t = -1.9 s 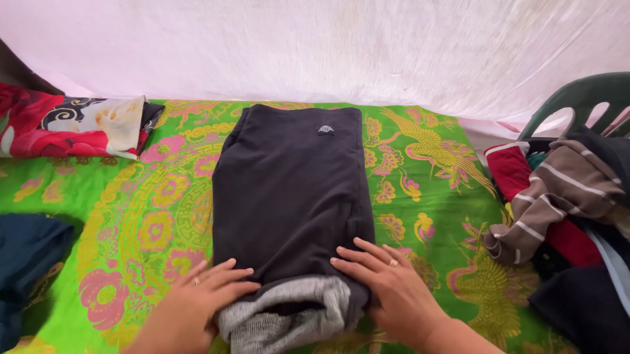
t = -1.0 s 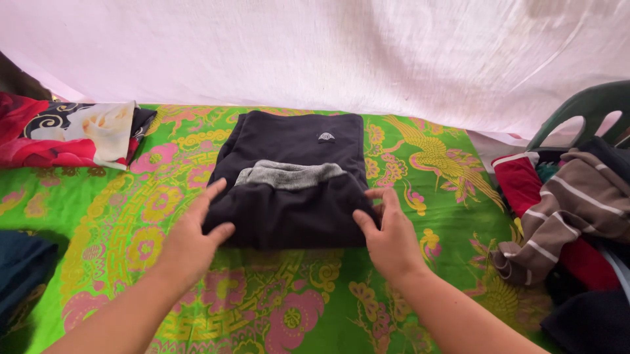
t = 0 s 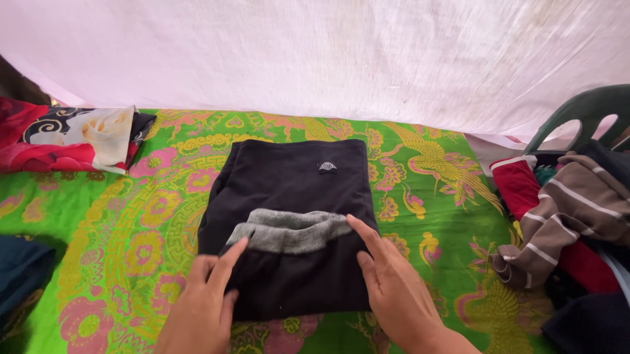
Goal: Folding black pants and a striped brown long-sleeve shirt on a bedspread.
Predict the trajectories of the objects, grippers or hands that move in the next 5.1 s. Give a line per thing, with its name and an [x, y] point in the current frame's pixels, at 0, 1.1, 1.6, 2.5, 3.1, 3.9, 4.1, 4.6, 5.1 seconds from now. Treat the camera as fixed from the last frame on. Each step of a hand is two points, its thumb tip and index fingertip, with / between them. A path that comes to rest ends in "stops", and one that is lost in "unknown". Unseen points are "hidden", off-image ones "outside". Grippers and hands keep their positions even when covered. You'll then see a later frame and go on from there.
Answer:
black shorts with gray waistband: [290, 231] [292, 226] [292, 226] [292, 226] [295, 250] [288, 243] [287, 245] [296, 229] [298, 229]
left hand: [237, 299]/[241, 237] [252, 273]/[246, 220] [284, 303]/[284, 242] [268, 311]/[299, 257] [210, 321]/[263, 304] [219, 215]/[204, 200] [223, 262]/[204, 227] [224, 236]/[238, 201] [222, 244]/[237, 203]
right hand: [359, 257]/[353, 216] [334, 233]/[346, 181] [311, 304]/[305, 245] [353, 325]/[301, 255] [376, 310]/[323, 289] [371, 216]/[374, 210] [364, 241]/[379, 215] [358, 200]/[354, 186] [354, 200]/[352, 184]

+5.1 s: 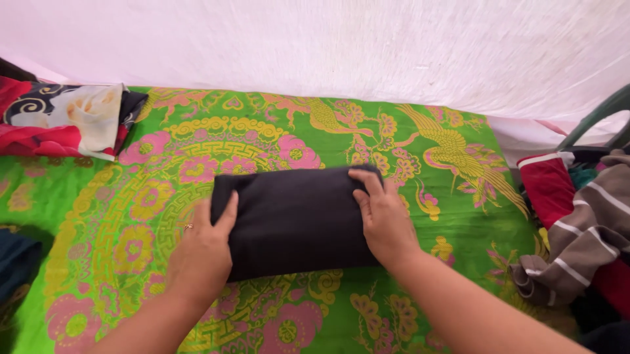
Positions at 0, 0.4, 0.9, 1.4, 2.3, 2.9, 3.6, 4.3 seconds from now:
black shorts with gray waistband: [295, 222] [297, 230] [297, 230] [297, 230] [217, 232] [92, 226] outside [31, 170]
left hand: [216, 235]/[232, 192] [270, 197]/[256, 155] [278, 247]/[246, 208] [266, 261]/[235, 219] [146, 260]/[131, 222] outside outside outside
right hand: [357, 191]/[355, 173] [320, 186]/[329, 141] [312, 254]/[305, 209] [318, 259]/[311, 208] [265, 216]/[303, 189] [103, 214]/[128, 200] outside outside/[2, 216]

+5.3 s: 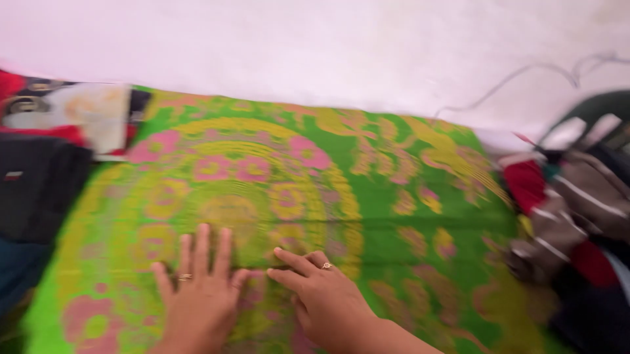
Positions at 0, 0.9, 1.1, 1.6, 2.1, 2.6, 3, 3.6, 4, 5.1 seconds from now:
plain black shorts: [610, 157] [610, 157] [610, 157] [612, 186] [404, 92] [364, 198] [336, 199] [328, 206] [337, 258] [334, 238]
left hand: [245, 273]/[223, 230] outside outside [627, 175]/[619, 183] [462, 187]/[450, 169] [289, 254]/[275, 204] [242, 277]/[223, 245] [259, 300]/[232, 270] [203, 350]/[174, 350] [285, 198]/[278, 168]
right hand: [298, 301]/[271, 275] outside outside outside [497, 208]/[478, 226] [437, 222]/[424, 220] [384, 244]/[371, 237] [388, 235]/[396, 194] [486, 318]/[478, 314] [404, 198]/[409, 176]

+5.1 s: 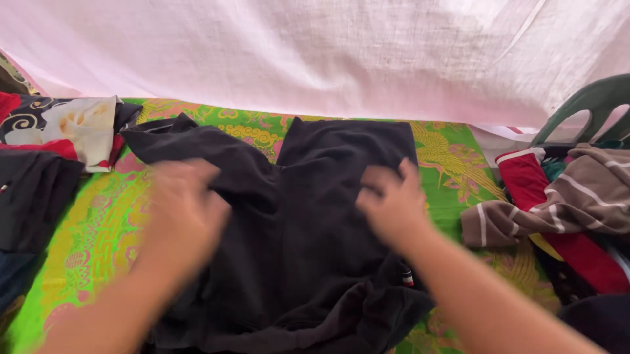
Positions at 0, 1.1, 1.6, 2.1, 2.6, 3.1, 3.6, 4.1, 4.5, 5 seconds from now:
plain black shorts: [290, 236] [290, 236] [276, 239] [268, 238] [275, 234] [325, 230] [326, 238] [327, 238] [304, 238] [295, 234]
left hand: [219, 202]/[211, 171] [149, 251]/[142, 256] [151, 227]/[187, 237] [87, 223]/[123, 224] [111, 187]/[123, 181] [289, 235]/[279, 195] [285, 272]/[274, 218] [283, 237]/[301, 229] [189, 162]/[184, 160] unknown
right hand: [362, 199]/[370, 175] [317, 252]/[300, 226] [256, 329]/[224, 258] [258, 333]/[224, 279] [256, 331]/[226, 287] [354, 218]/[319, 235] [339, 220]/[312, 239] [366, 239]/[348, 195] [255, 342]/[194, 327] [311, 230]/[295, 212]

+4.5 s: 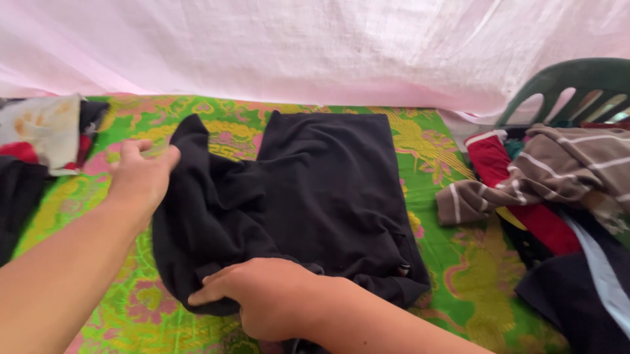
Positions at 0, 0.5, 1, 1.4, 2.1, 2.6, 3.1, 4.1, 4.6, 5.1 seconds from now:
plain black shorts: [290, 216] [281, 210] [279, 211] [276, 210] [259, 212] [299, 184] [326, 193] [297, 197] [299, 200] [305, 191]
right hand: [254, 314]/[191, 307] [300, 202]/[283, 186] [287, 273]/[265, 264] [269, 298]/[258, 284] [269, 226]/[285, 219] [341, 223]/[336, 235] [379, 218]/[381, 233] [350, 196]/[348, 205] [355, 143]/[356, 125] [354, 83]/[339, 87]

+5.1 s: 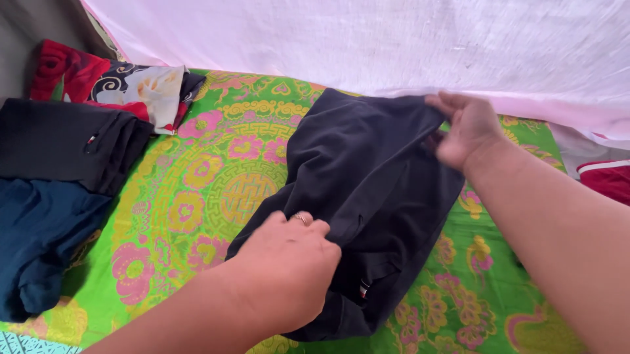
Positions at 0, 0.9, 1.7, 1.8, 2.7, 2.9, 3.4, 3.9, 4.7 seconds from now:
plain black shorts: [354, 202] [354, 212] [327, 109] [334, 90] [307, 201] [302, 200] [305, 208] [302, 219] [310, 202]
left hand: [318, 288]/[326, 273] [368, 335]/[369, 304] [248, 236]/[214, 226] [268, 247]/[247, 233] [281, 252]/[284, 209] [274, 245]/[272, 202] [238, 242]/[215, 183] [223, 244]/[236, 197] [238, 243]/[270, 231]
right hand: [445, 91]/[426, 93] [471, 144]/[462, 144] outside outside [364, 213]/[369, 180] [363, 215]/[366, 181] [350, 253]/[377, 212] [384, 257]/[372, 224] [373, 298]/[346, 246]

